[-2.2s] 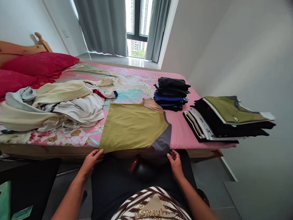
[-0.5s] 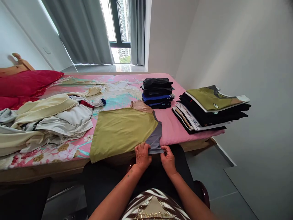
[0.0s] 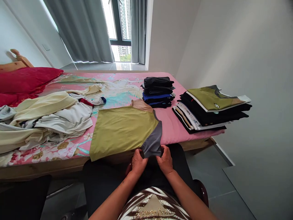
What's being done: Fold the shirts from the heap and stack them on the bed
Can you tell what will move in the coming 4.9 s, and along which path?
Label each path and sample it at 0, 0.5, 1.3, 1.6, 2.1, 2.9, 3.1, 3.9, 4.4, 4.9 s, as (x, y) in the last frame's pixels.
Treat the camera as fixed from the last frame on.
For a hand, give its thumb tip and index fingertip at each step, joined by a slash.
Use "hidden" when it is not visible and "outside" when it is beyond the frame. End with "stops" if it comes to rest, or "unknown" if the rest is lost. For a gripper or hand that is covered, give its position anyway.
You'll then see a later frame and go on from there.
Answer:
olive green T-shirt with gray and tan sleeves: (127, 129) (127, 129) (127, 130) (127, 129) (127, 129) (126, 132) (126, 131) (123, 122) stops
left hand: (146, 155)/(143, 151) (145, 155)/(145, 155) (145, 150)/(147, 155) (144, 151)/(145, 156) (138, 156)/(139, 159) (95, 158)/(97, 161) (92, 159)/(95, 160) (91, 131)/(92, 135) (96, 139)/(91, 144) (95, 141)/(92, 144)
right hand: (159, 155)/(161, 147) (164, 152)/(164, 147) (163, 143)/(163, 149) (163, 140)/(162, 140) (158, 138)/(160, 132) (158, 150)/(157, 149) (159, 145)/(159, 148) (155, 116)/(155, 117) (156, 127)/(158, 127) (157, 126)/(159, 127)

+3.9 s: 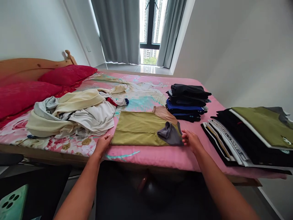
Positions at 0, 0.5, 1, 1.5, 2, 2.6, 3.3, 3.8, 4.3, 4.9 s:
left hand: (113, 132)/(113, 136) (116, 140)/(111, 145) (115, 142)/(112, 145) (120, 137)/(124, 131) (122, 133)/(119, 132) (117, 139)/(112, 141) (139, 143)/(139, 139) (162, 140)/(168, 138) (165, 141)/(167, 140) (166, 140)/(168, 136)
right hand: (184, 130)/(182, 131) (182, 144)/(184, 143) (184, 143)/(186, 144) (183, 144)/(185, 146) (183, 144)/(185, 146) (183, 143)/(185, 146) (185, 148)/(187, 152) stops

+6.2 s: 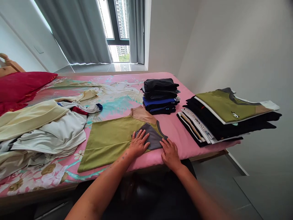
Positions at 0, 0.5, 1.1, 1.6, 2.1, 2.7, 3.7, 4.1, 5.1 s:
olive green T-shirt with gray and tan sleeves: (124, 137) (123, 138) (124, 139) (124, 140) (124, 142) (124, 144) (122, 147) (122, 145) (123, 143)
left hand: (149, 143)/(149, 134) (150, 144)/(149, 134) (142, 143)/(141, 134) (113, 134)/(112, 128) (98, 126)/(96, 123) (98, 128)/(97, 126) (86, 153)/(92, 151) (122, 154)/(122, 142) (151, 138)/(153, 134)
right hand: (164, 153)/(160, 142) (168, 145)/(162, 139) (150, 144)/(148, 140) (140, 124)/(139, 121) (140, 115)/(139, 111) (138, 112)/(138, 112) (148, 135)/(148, 134) (148, 134)/(148, 133) (153, 135)/(153, 134)

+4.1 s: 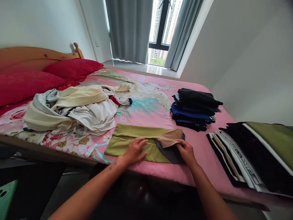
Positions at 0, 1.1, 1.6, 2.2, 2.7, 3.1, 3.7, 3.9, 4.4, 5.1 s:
left hand: (145, 152)/(147, 140) (178, 147)/(180, 144) (175, 140)/(178, 137) (172, 141)/(174, 138) (148, 135)/(148, 129) (149, 136)/(147, 129) (148, 136)/(147, 128) (148, 137)/(146, 129) (126, 137)/(124, 129) (114, 139)/(113, 139)
right hand: (176, 142)/(175, 141) (183, 146)/(182, 145) (171, 138)/(169, 131) (182, 135)/(180, 129) (178, 134)/(177, 129) (178, 136)/(181, 142) (169, 133)/(173, 129) (171, 135)/(177, 130) (207, 158)/(208, 155) (207, 158)/(209, 156)

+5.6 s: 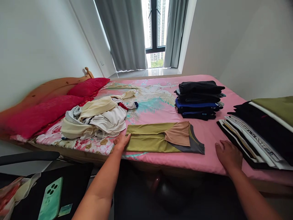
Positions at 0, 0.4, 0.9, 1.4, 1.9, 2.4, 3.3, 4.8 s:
olive green T-shirt with gray and tan sleeves: (160, 138) (160, 138) (160, 137) (161, 136) (176, 134) (177, 134) (181, 133) (173, 136)
left hand: (131, 134)/(124, 136) (128, 132)/(126, 136) (128, 132)/(127, 137) (132, 125)/(133, 129) (185, 126)/(184, 128) (187, 131)/(180, 127) (189, 124)/(187, 123) (166, 158)/(168, 147)

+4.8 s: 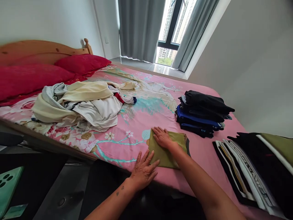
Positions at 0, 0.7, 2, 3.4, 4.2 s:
olive green T-shirt with gray and tan sleeves: (168, 149) (168, 152) (155, 150) (152, 152) (154, 154)
left hand: (155, 172)/(160, 161) (153, 159)/(152, 159) (132, 167)/(140, 164) (148, 141)/(145, 131) (132, 174)/(130, 164)
right hand: (155, 135)/(152, 130) (157, 134)/(154, 133) (175, 171)/(171, 167) unknown

